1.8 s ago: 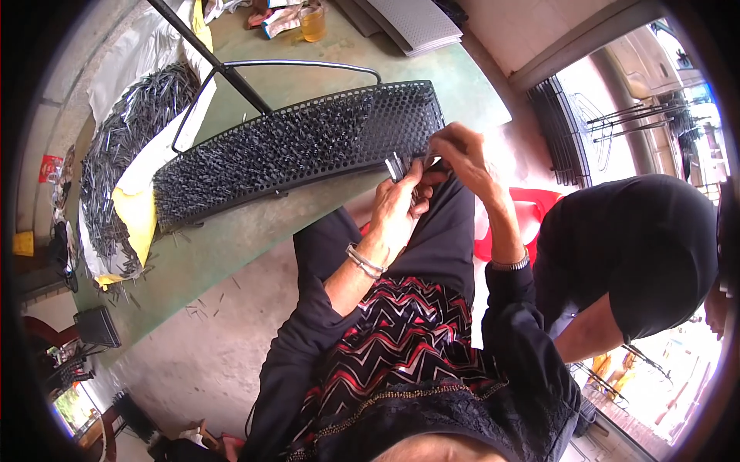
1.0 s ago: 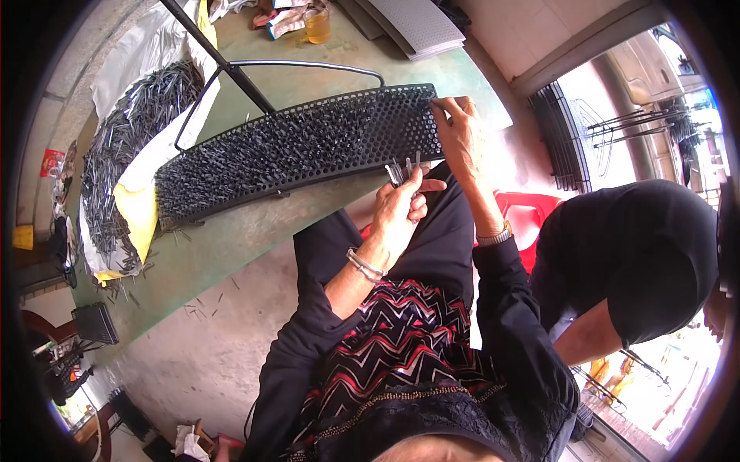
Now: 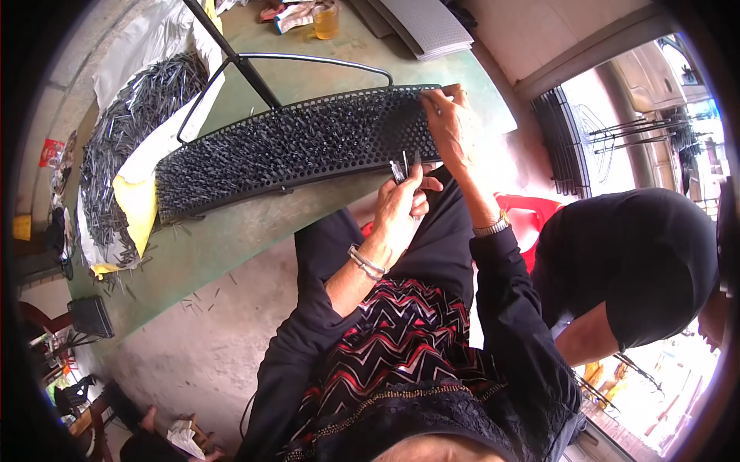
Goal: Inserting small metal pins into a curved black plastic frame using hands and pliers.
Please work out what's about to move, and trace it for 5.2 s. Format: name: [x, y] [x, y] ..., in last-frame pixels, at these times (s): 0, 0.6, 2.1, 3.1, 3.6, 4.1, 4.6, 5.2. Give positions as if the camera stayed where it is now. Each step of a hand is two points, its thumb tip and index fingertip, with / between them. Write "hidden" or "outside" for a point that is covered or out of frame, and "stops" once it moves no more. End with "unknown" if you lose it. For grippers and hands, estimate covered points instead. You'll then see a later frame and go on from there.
right hand: [424, 99]/[426, 93] [435, 134]/[433, 135] [445, 96]/[448, 97] [440, 91]/[443, 92] [432, 90]/[437, 93] [418, 142]/[419, 135] [434, 88]/[441, 91] [410, 111]/[415, 105]

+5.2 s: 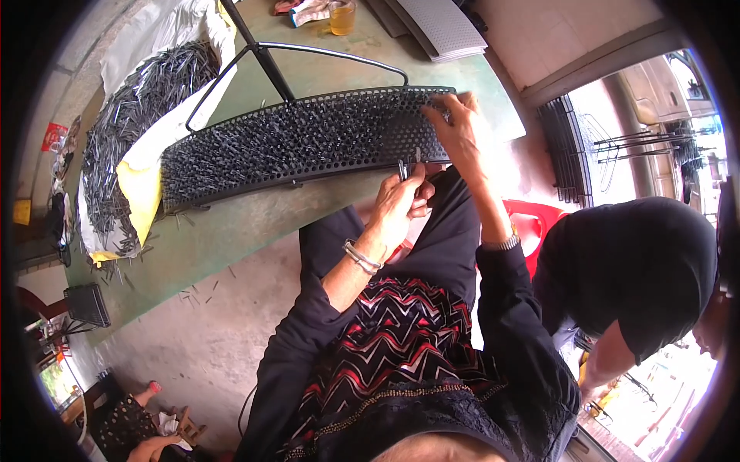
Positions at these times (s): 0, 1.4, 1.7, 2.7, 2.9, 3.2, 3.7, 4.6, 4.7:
bunch of small metal pins: [405, 171] [416, 171] [515, 266] [440, 219] [435, 221] [454, 222] [482, 218] stops
left hand: [423, 163]/[435, 171] [433, 175]/[440, 182] [491, 237]/[487, 224] [462, 229]/[449, 243] [453, 229]/[441, 245] [467, 230]/[453, 244] [495, 225]/[484, 238] [499, 229]/[496, 242] [496, 227]/[494, 239]
right hand: [424, 112]/[429, 106] [420, 102]/[420, 96] [424, 103]/[426, 98] [511, 190]/[507, 185] [612, 279]/[610, 264] [625, 338]/[624, 318] [654, 281]/[656, 259] [589, 231]/[583, 212] [581, 228]/[574, 210]

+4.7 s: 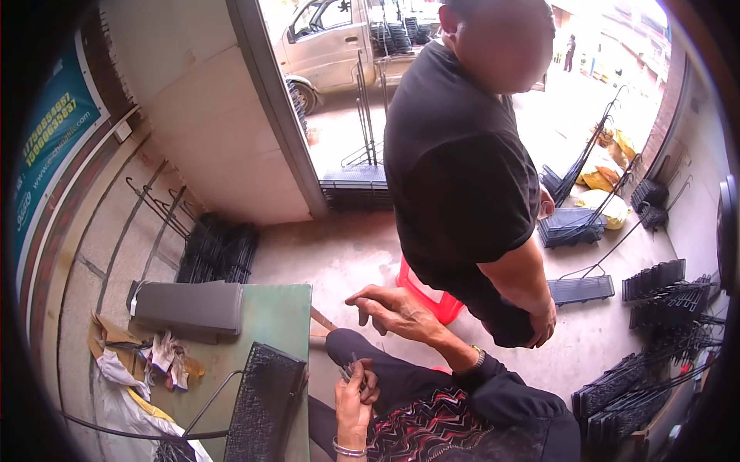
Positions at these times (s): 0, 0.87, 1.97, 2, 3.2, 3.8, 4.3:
bunch of small metal pins: [347, 372] [269, 329] [166, 372] [165, 373] [325, 377] [317, 398] [340, 392]
left hand: [355, 364]/[368, 364] [273, 319]/[284, 308] [152, 352]/[132, 291] [152, 354]/[132, 294] [333, 368]/[349, 364] [330, 388]/[335, 386] [348, 386]/[357, 383]
right hand: [361, 304]/[348, 302] [211, 123]/[238, 79] [571, 302]/[614, 266] [569, 300]/[611, 264] [366, 334]/[346, 320] [371, 357]/[364, 358] [368, 351]/[356, 352]

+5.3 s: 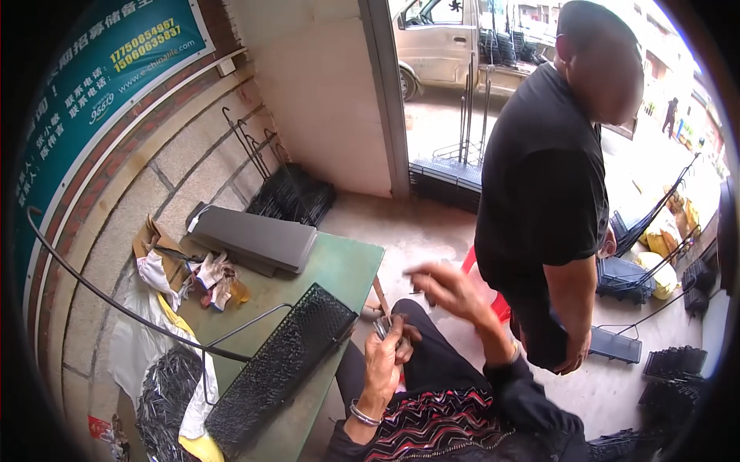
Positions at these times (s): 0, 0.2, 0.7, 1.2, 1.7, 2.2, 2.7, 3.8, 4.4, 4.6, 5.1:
bunch of small metal pins: [383, 327] [399, 331] [414, 331] [414, 316] [390, 292] [405, 307] [391, 329] [361, 381] [351, 383] [328, 375] [341, 364]
small dark metal pin: hidden hidden hidden hidden hidden hidden hidden [370, 361] [360, 367] [331, 336] [315, 302]
left hand: [398, 319]/[408, 322] [413, 325]/[419, 333] [430, 329]/[436, 336] [427, 313]/[435, 320] [405, 289]/[411, 295] [418, 301]/[424, 306] [403, 323]/[407, 327] [371, 370]/[386, 375] [355, 371]/[369, 373] [328, 363]/[346, 361] [338, 354]/[352, 347]
right hand: [416, 280]/[408, 276] [419, 324]/[413, 320] [566, 277]/[542, 278] [518, 262]/[509, 237] [444, 116]/[446, 78] [429, 297]/[423, 291] [414, 314]/[409, 318] [371, 352]/[373, 354] [354, 359]/[355, 358] [331, 320]/[331, 319] [310, 292]/[311, 290]

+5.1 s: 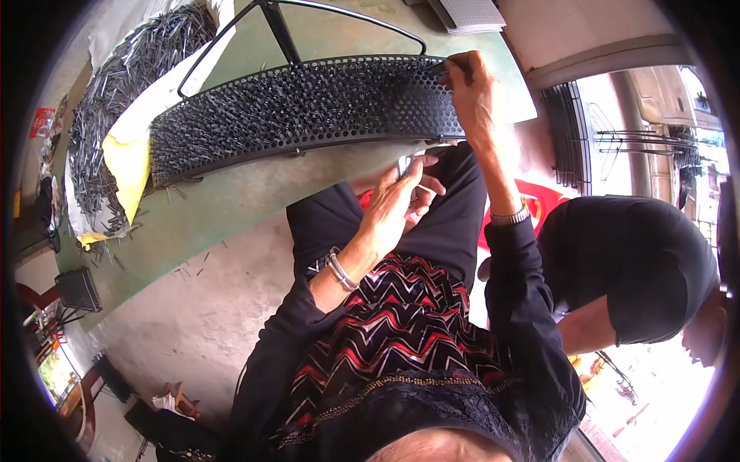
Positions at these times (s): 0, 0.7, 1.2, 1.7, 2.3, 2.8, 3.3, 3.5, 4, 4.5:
small dark metal pin: [441, 76] [434, 72] [423, 58] hidden hidden hidden hidden hidden hidden hidden
small dark metal pin: hidden hidden hidden hidden hidden hidden [425, 149] [443, 136] [432, 67] hidden
left hand: [419, 156]/[432, 160] [418, 163]/[431, 181] [416, 155]/[430, 164] [420, 156]/[436, 166] [414, 148]/[433, 157] [412, 158]/[430, 161] [421, 159]/[437, 165] [415, 150]/[427, 161] [412, 156]/[427, 166] [421, 156]/[436, 161]
right hand: [451, 63]/[451, 62] [434, 62]/[432, 59] [428, 61]/[428, 52] [428, 135]/[430, 131] [443, 68]/[445, 66] [432, 71]/[432, 66] [425, 143]/[427, 139] [453, 111]/[451, 110] [436, 67]/[437, 64] [426, 136]/[425, 130]

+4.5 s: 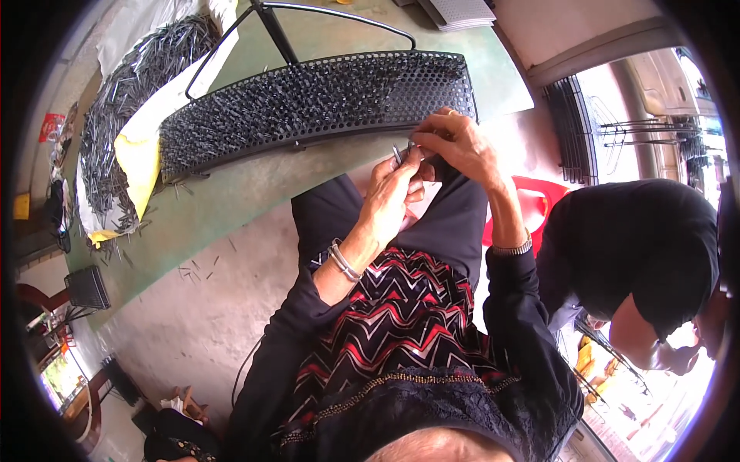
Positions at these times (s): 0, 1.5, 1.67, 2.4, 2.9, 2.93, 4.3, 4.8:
bunch of small metal pins: [400, 155] [408, 152] [414, 150] [421, 159] hidden hidden hidden hidden
left hand: [417, 146]/[434, 151] [418, 142]/[430, 154] [419, 143]/[438, 160] [431, 153]/[447, 159] [418, 128]/[440, 142] [417, 127]/[438, 140] [433, 180]/[440, 186] [424, 185]/[431, 189]
right hand: [423, 128]/[423, 123] [468, 79]/[467, 76] [459, 65]/[461, 63] [433, 143]/[431, 138] [440, 160]/[435, 143] [437, 165]/[433, 146] [468, 60]/[465, 60] [463, 58]/[459, 55]

